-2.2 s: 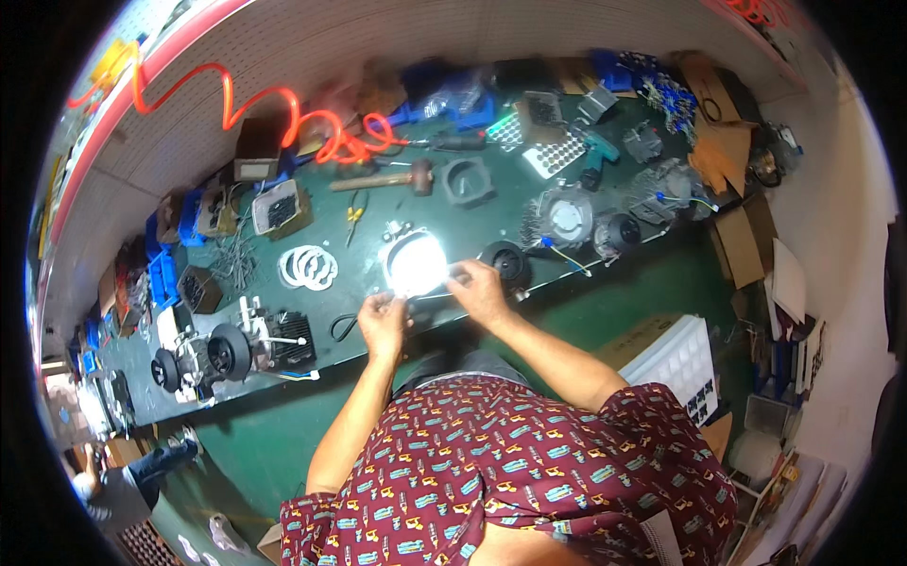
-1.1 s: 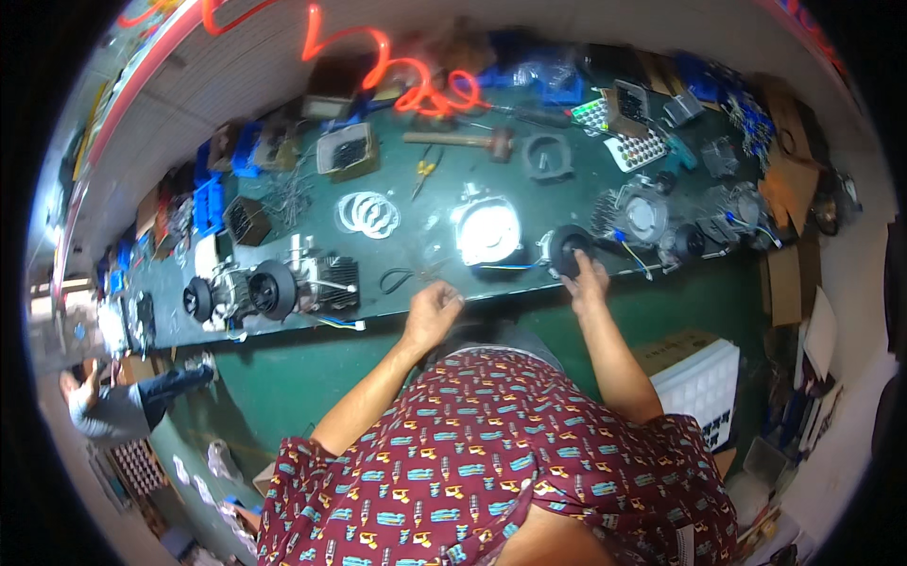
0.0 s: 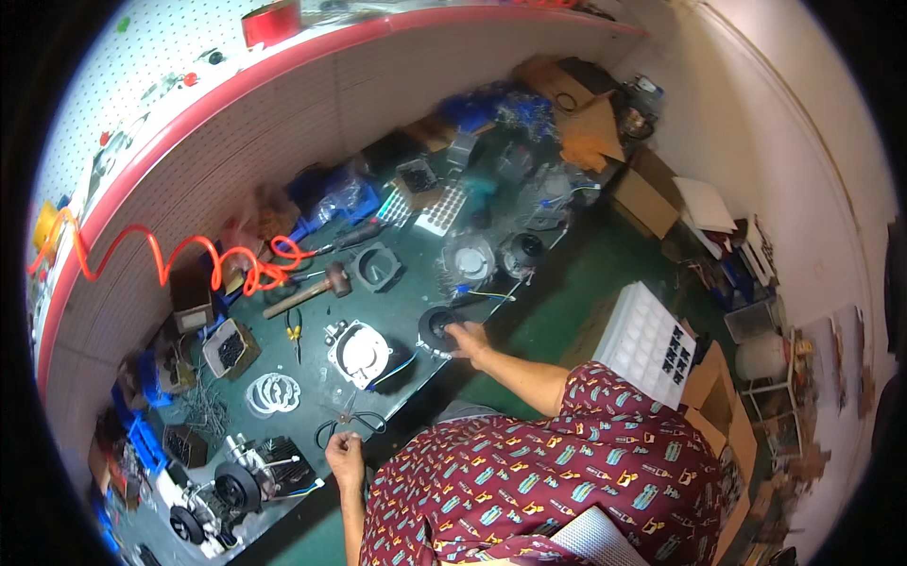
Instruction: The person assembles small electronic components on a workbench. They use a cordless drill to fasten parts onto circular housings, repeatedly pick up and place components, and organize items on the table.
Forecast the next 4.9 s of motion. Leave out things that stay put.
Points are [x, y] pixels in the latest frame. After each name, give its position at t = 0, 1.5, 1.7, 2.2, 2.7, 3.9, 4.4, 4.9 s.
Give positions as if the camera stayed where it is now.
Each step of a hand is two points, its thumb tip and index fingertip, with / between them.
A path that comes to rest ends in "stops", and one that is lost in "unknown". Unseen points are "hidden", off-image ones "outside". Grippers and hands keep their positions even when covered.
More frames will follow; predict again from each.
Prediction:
black fan on metal end cover: [441, 328] [358, 367] [352, 363] [354, 354] [357, 347] [387, 335] stops
black fan on metal end cover: [523, 252] [523, 252] [523, 252] [523, 252] [523, 252] [523, 252] [565, 231] [527, 232]
left hand: [355, 435]/[355, 436] [353, 390]/[332, 377] [348, 387]/[327, 376] [347, 378]/[337, 373] [349, 368]/[335, 368] [384, 411]/[380, 423] [507, 308]/[496, 305] [508, 261]/[485, 251]
right hand: [447, 327]/[448, 332] [409, 349]/[405, 344] [405, 350]/[400, 345] [408, 350]/[403, 346] [406, 353]/[398, 346] [548, 268]/[557, 263] [556, 253]/[555, 253] [539, 234]/[521, 240]

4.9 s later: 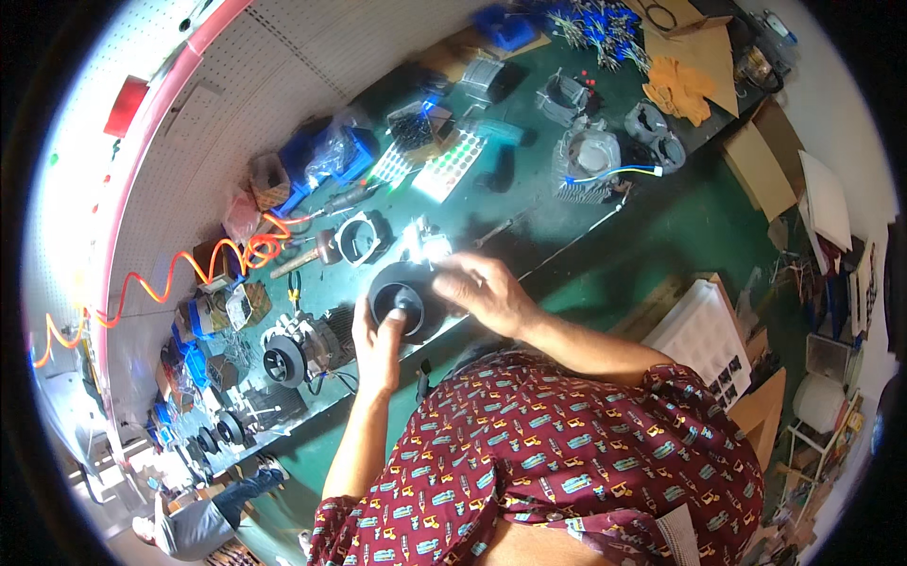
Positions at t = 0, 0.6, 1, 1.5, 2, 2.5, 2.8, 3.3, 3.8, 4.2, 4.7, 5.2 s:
black fan on metal end cover: [402, 299] [404, 264] [408, 264] [414, 270] [411, 274] [399, 281] stops
black fan on metal end cover: hidden hidden hidden hidden hidden [636, 172] [625, 169] [688, 127] [563, 128] [566, 151] [563, 161] [550, 170]
left hand: [398, 313]/[386, 282] [390, 274]/[388, 255] [394, 272]/[389, 256] [411, 305]/[399, 299] [412, 308]/[403, 300] [412, 334]/[409, 335] [476, 318]/[473, 321] [652, 161]/[619, 126] [546, 122]/[535, 109] [555, 142]/[546, 139] [554, 148]/[540, 145] [540, 203]/[531, 191]
right hand: [439, 288]/[433, 274] [489, 282]/[489, 279] [463, 298]/[473, 290] [456, 299]/[462, 284] [458, 298]/[464, 285] [638, 217]/[643, 219] [629, 178]/[633, 177] [693, 143]/[694, 132] [620, 193]/[615, 188] [602, 242]/[597, 225] [611, 236]/[597, 228] [624, 199]/[610, 206]

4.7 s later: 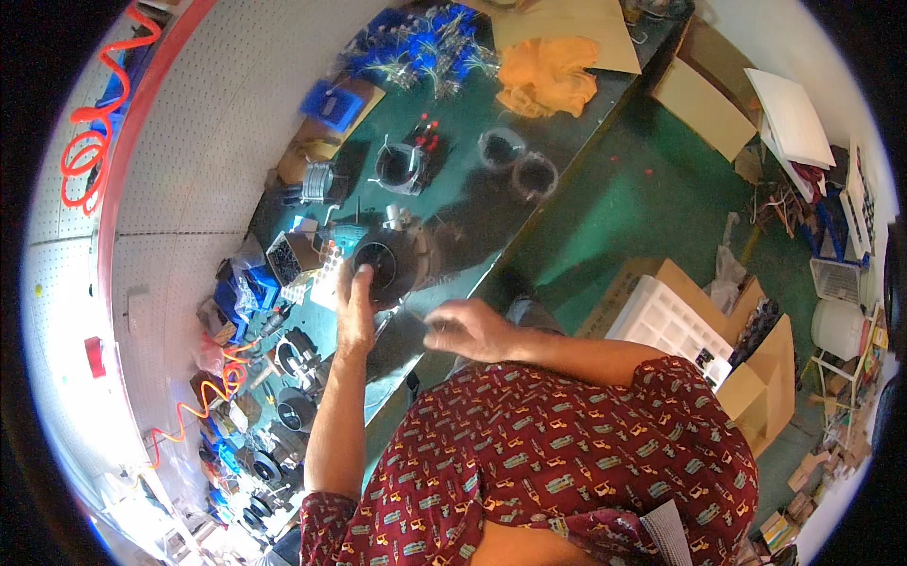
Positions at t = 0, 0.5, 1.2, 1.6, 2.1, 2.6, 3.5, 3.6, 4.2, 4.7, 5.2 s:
black fan on metal end cover: [384, 266] [400, 256] [421, 247] [420, 252] [403, 284] [404, 280] [379, 268] stops
teal cordless drill: [347, 238] [347, 238] [347, 238] [347, 238] [347, 238] [347, 238] [347, 238] [347, 238] [347, 238] [347, 238] [292, 338]
handful of black screws: hidden hidden hidden hidden hidden hidden hidden hidden [276, 217] [374, 134] [426, 169]
left hand: [361, 267]/[363, 255] [398, 295]/[390, 284] [417, 293]/[407, 289] [419, 301]/[404, 293] [377, 280]/[379, 261] [385, 276]/[385, 262] [377, 271]/[356, 258] [379, 268]/[358, 254] [374, 254]/[355, 241] [357, 274]/[330, 252] [334, 339]/[324, 330]
right hand: [430, 344]/[431, 325] [472, 267]/[458, 282] [454, 273]/[458, 265] [467, 247]/[467, 234] [433, 235]/[418, 228] [434, 237]/[420, 229] [313, 257]/[304, 268] [318, 247]/[300, 261] [260, 210]/[261, 210] [362, 121]/[359, 123] [416, 164]/[410, 170]

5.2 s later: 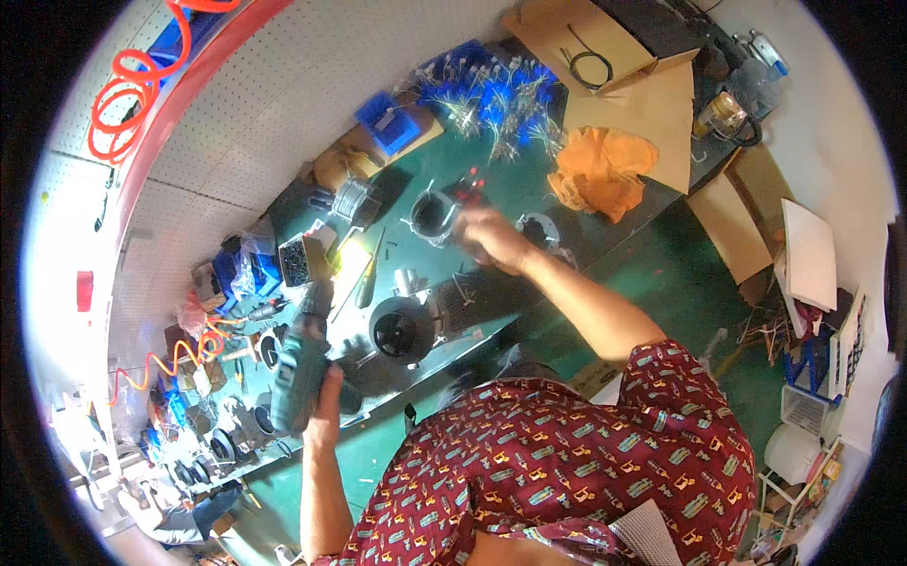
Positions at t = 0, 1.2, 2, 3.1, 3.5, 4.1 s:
teal cordless drill: [300, 368] [315, 392] [320, 306] [351, 307] [303, 356] [294, 468]
handful of black screws: [472, 243] [471, 271] hidden hidden hidden hidden
left hand: [338, 376]/[329, 364] [345, 410]/[332, 386] [339, 346]/[328, 308] [365, 344]/[354, 316] [331, 382]/[310, 358] [326, 477]/[314, 455]
right hand: [464, 235]/[457, 239] [462, 278]/[455, 276] [434, 295]/[421, 283] [441, 290]/[437, 279] [457, 271]/[467, 266] [495, 318]/[496, 321]

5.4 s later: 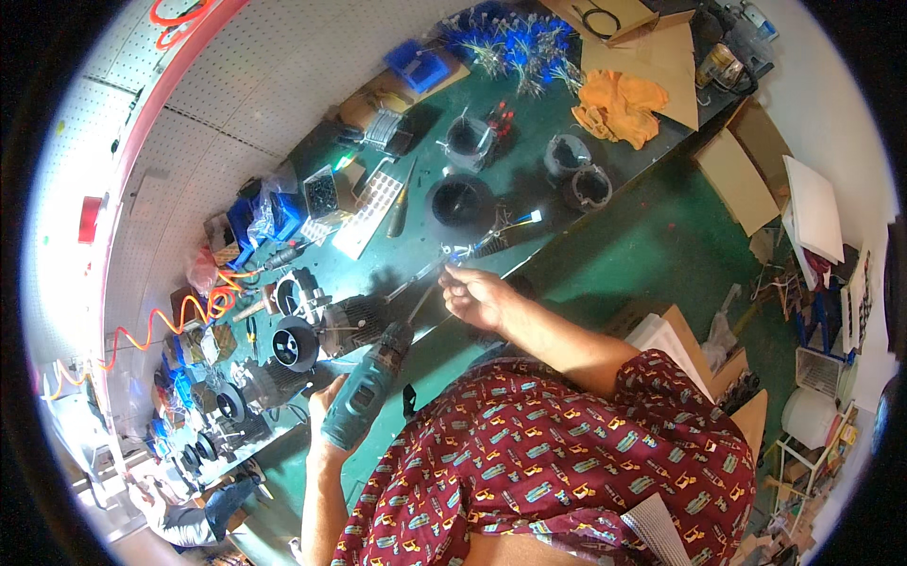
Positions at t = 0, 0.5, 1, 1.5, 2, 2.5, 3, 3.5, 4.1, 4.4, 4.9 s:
teal cordless drill: [363, 393] [347, 368] [337, 270] [363, 269] [352, 271] [353, 272] [341, 326] [343, 354] [337, 315] [342, 251] [351, 233]
handful of black screws: [456, 287] [487, 269] [516, 252] [511, 242] [513, 261] hidden hidden hidden hidden [515, 242] [509, 241]
left hand: [381, 402]/[367, 386] [373, 379]/[362, 365] [358, 313]/[356, 274] [373, 304]/[366, 274] [367, 307]/[358, 279] [369, 312]/[363, 280] [349, 356]/[339, 329] [355, 370]/[342, 350] [356, 346]/[345, 318] [360, 294]/[355, 256] [364, 279]/[359, 242]
right hand: [449, 264]/[447, 272] [445, 258]/[442, 264] [493, 255]/[497, 249] [497, 247]/[500, 232] [491, 260]/[493, 260] [447, 250]/[445, 256] [439, 258]/[436, 261] [438, 259]/[433, 263] [447, 260]/[447, 268] [502, 245]/[507, 233] [498, 244]/[502, 234]

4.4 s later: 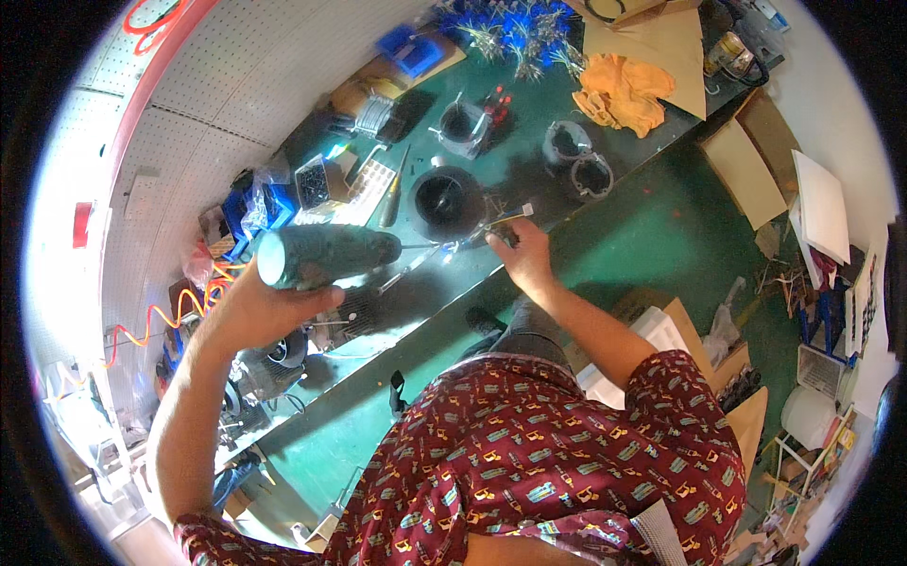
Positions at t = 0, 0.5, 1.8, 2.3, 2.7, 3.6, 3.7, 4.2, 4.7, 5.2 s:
teal cordless drill: [319, 255] [326, 236] [333, 332] [352, 338] [363, 353] [429, 246] [431, 252] [415, 241] [372, 277] [354, 187]
handful of black screws: [507, 235] [501, 234] [507, 264] [512, 263] [509, 266] [495, 243] [491, 244] [504, 246] hidden hidden
left hand: [337, 299]/[333, 259] [340, 284]/[336, 244] [362, 365]/[354, 340] [389, 363]/[380, 341] [389, 367]/[383, 346] [407, 293]/[415, 234] [404, 282]/[414, 236] [432, 278]/[405, 248] [409, 318]/[391, 282] [385, 207]/[371, 186]
right hand: [493, 239]/[499, 225] [490, 238]/[494, 227] [504, 241]/[494, 238] [506, 238]/[497, 238] [500, 241]/[493, 249] [483, 243]/[486, 228] [481, 244]/[484, 230] [487, 249]/[491, 235] [532, 200]/[520, 191] [464, 166]/[456, 165]

